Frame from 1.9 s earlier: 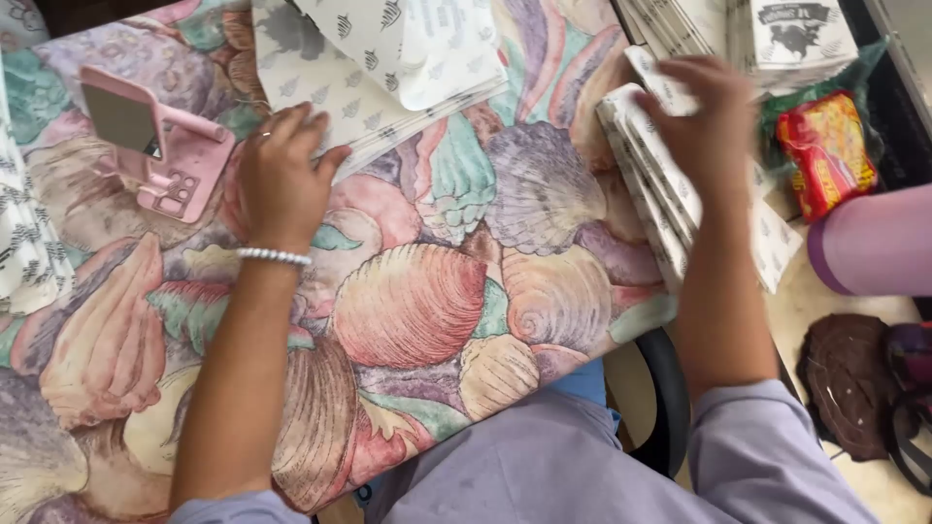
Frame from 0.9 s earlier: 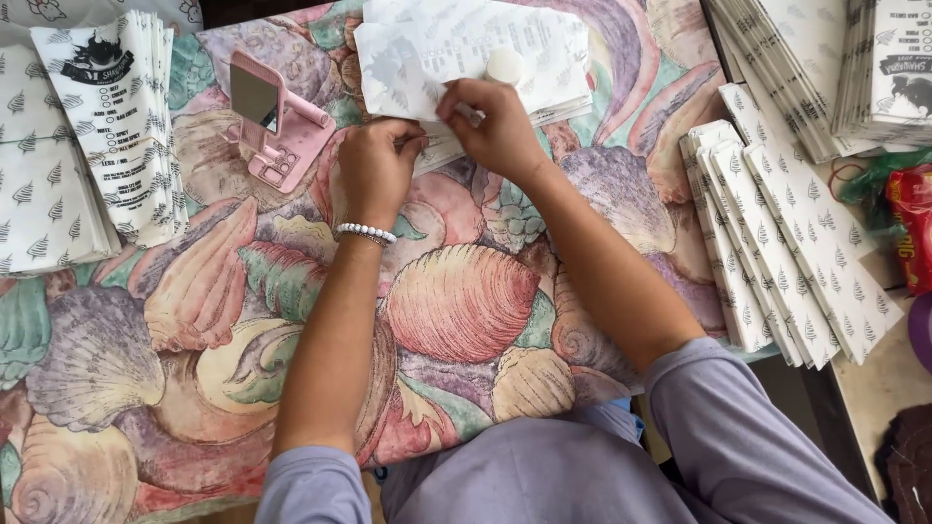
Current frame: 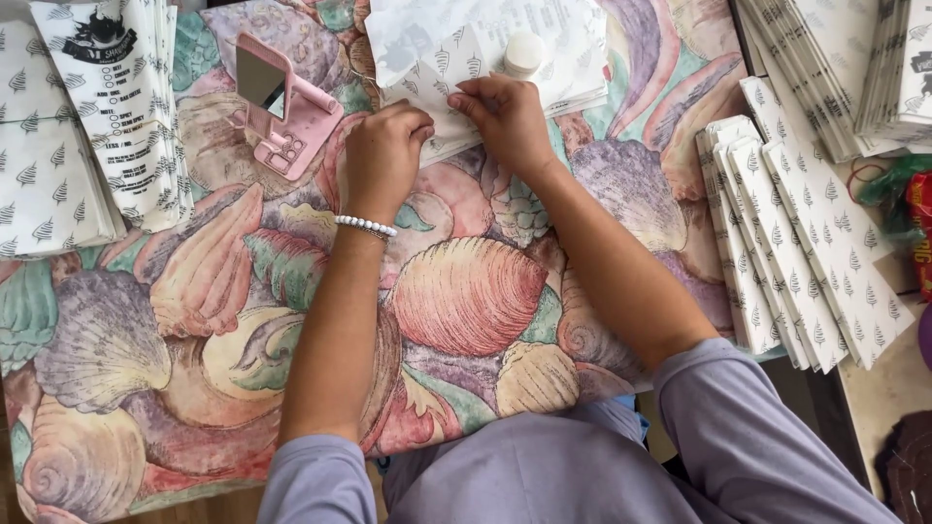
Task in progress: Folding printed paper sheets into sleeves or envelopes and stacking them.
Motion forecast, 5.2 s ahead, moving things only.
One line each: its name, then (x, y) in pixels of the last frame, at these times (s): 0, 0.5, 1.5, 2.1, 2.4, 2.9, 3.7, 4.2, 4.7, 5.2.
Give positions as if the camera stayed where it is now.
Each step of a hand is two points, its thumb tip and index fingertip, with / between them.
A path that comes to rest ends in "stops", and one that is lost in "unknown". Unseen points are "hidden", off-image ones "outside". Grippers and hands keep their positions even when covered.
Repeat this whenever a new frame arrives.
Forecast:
white printed paper sheet: (481, 58) (483, 61) (428, 148) (366, 239) (428, 249) (477, 286) (487, 341) (507, 301) (466, 276) (459, 264)
left hand: (432, 132)/(427, 135) (421, 126)/(417, 126) (393, 174)/(390, 164) (308, 268)/(299, 226) (365, 280)/(348, 261) (409, 333)/(401, 298) (377, 323)/(372, 344) (434, 315)/(428, 298) (402, 336)/(391, 318) (394, 290)/(371, 265)
right hand: (449, 100)/(455, 98) (448, 103)/(453, 99) (475, 95)/(470, 78) (456, 210)/(460, 107) (518, 263)/(544, 170) (595, 274)/(617, 199) (654, 292)/(694, 244) (628, 283)/(682, 225) (624, 274)/(664, 226) (576, 262)/(614, 209)

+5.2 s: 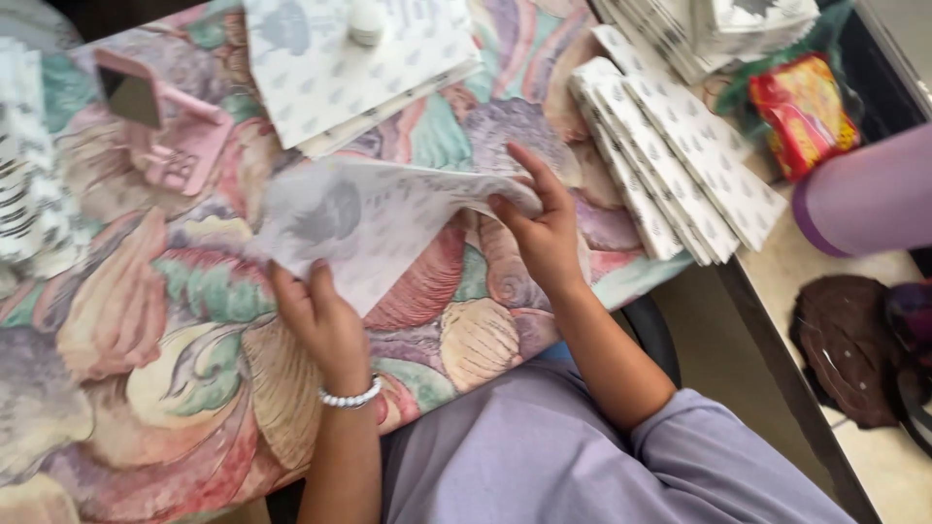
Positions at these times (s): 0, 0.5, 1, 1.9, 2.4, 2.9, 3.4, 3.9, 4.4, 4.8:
white printed paper sheet: (376, 221) (379, 188) (419, 174) (334, 210) (374, 227) (391, 201) (397, 239) (402, 235) (401, 225) (356, 235)
left hand: (318, 260)/(289, 239) (306, 238)/(302, 224) (308, 235)/(330, 228) (259, 253)/(278, 223) (272, 241)/(279, 235) (298, 267)/(299, 248) (274, 291)/(277, 271) (287, 286)/(287, 269) stops
right hand: (489, 201)/(510, 141) (507, 204)/(525, 141) (524, 195)/(533, 168) (358, 213)/(342, 175) (473, 184)/(449, 128) (476, 195)/(491, 150) (471, 226)/(487, 196) (480, 217)/(494, 177) (474, 228)/(492, 152) (381, 214)/(373, 187)

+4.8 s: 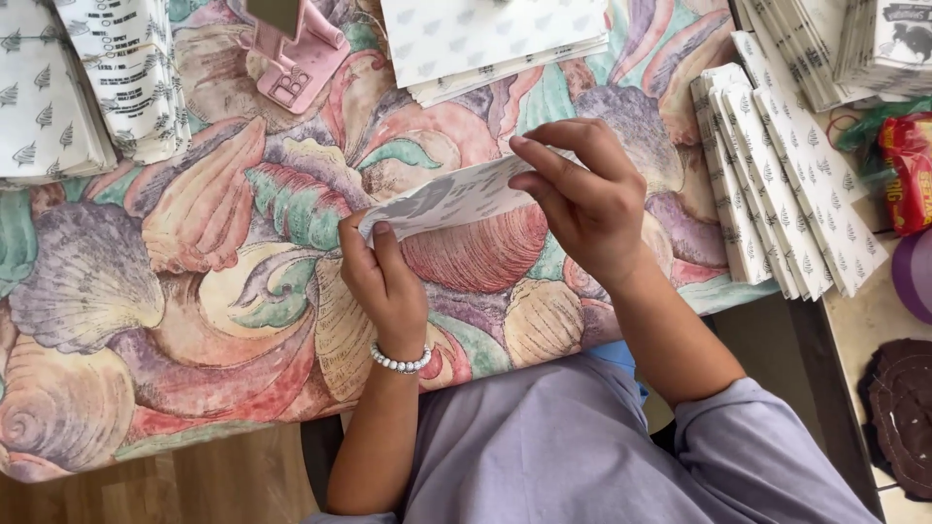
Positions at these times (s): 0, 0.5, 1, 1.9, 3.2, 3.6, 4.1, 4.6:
white printed paper sheet: (466, 195) (463, 226) (505, 243) (496, 249) (521, 240) stops
left hand: (373, 234)/(384, 220) (392, 249)/(404, 251) (433, 171)/(436, 161) (417, 172)/(432, 170) (437, 202)/(456, 165) (438, 203)/(464, 165) (439, 207)/(470, 174) (448, 206)/(478, 171)
right hand: (509, 177)/(512, 148) (503, 168)/(504, 166) (477, 162)/(476, 156) (485, 173)/(471, 173) (580, 152)/(567, 152) (592, 172)/(557, 166) (588, 181)/(543, 172) (582, 180)/(532, 169)

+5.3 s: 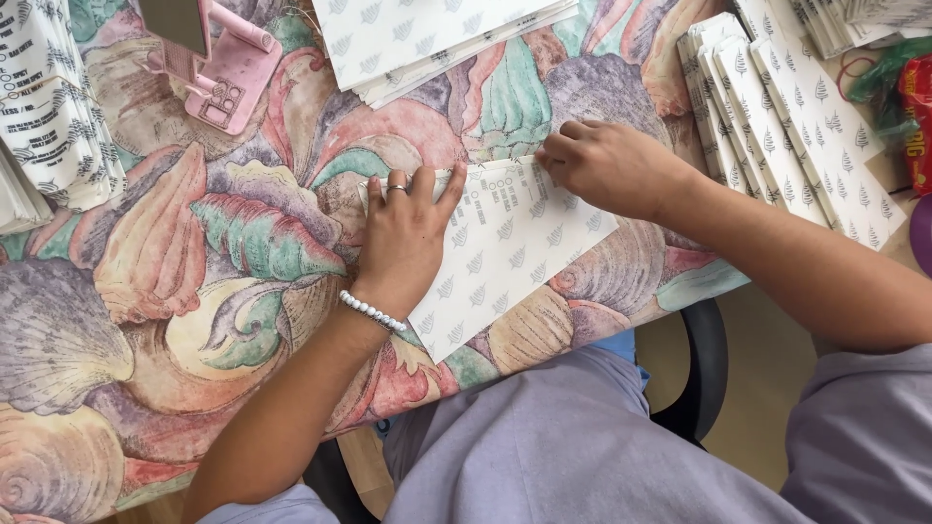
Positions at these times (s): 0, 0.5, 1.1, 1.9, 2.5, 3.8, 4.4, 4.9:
white printed paper sheet: (498, 245) (502, 243) (488, 244) (479, 248) (479, 251) (475, 163) (535, 235) (485, 215)
left hand: (427, 214)/(460, 169) (431, 213)/(465, 167) (419, 212)/(440, 171) (407, 212)/(425, 172) (408, 212)/(422, 174) (414, 210)/(415, 202) (435, 246)/(416, 193) (382, 215)/(387, 203)
right hand: (558, 166)/(572, 169) (581, 160)/(586, 168) (514, 176)/(509, 171) (502, 177)/(500, 177) (469, 177)/(465, 176) (500, 202)/(508, 144) (532, 211)/(526, 201) (509, 170)/(529, 142)

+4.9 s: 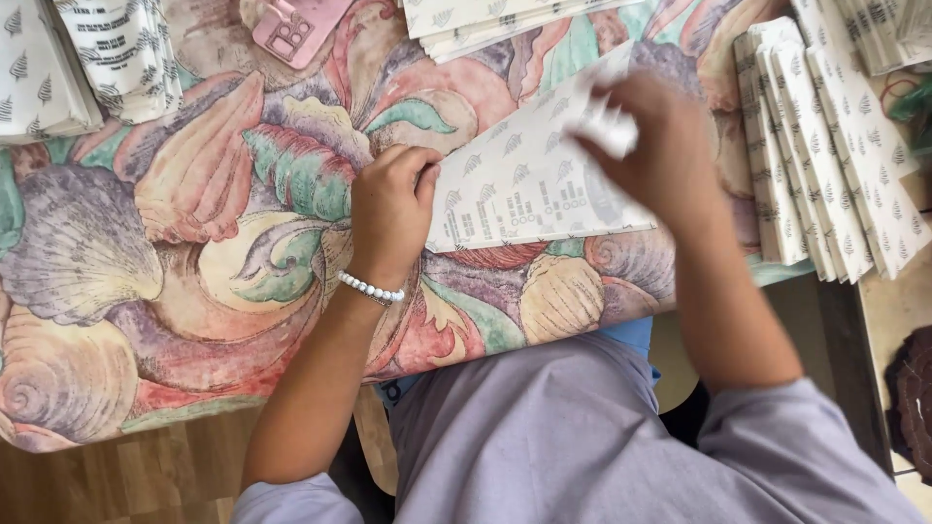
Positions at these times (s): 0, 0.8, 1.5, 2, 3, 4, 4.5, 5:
white printed paper sheet: (536, 178) (560, 201) stops
left hand: (432, 166)/(439, 155) (457, 252)/(459, 251) (451, 250)/(455, 251) (442, 253)/(457, 254) (449, 253)/(463, 242) (445, 259)/(459, 246) (437, 261)/(458, 249) (446, 263)/(508, 239)
right hand: (567, 133)/(593, 107) (519, 276)/(514, 267) (524, 244)/(517, 247) (570, 243)/(559, 244) (563, 245)/(558, 243) (513, 228)/(498, 210) (611, 156)/(619, 161) (580, 247)/(574, 237)

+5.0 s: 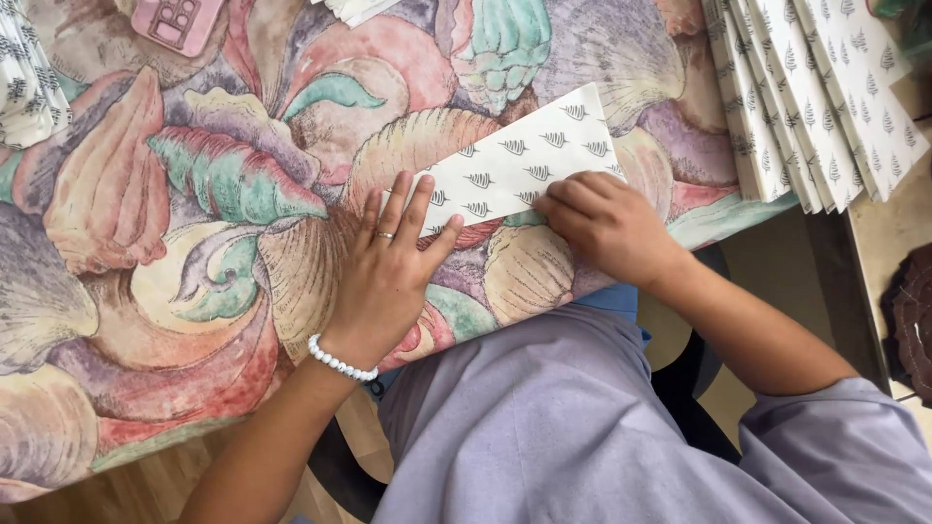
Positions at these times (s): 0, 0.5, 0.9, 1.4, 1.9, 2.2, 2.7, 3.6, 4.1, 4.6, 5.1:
white printed paper sheet: (510, 167) (509, 166) (508, 169) (501, 172) (495, 175) (504, 175) (505, 229) (871, 49) (881, 45) stops
left hand: (401, 252)/(463, 217) (402, 244)/(440, 216) (398, 236)/(425, 209) (399, 230)/(431, 210) (404, 234)/(431, 215) (427, 183)/(413, 157) (390, 264)/(384, 267) (322, 74)/(318, 74) outside outside outside
right hand: (543, 214)/(536, 205) (572, 212)/(570, 203) (590, 209)/(592, 201) (553, 202)/(561, 176) (545, 120)/(562, 126) (541, 113)/(548, 108) (619, 161)/(626, 164) outside outside outside outside

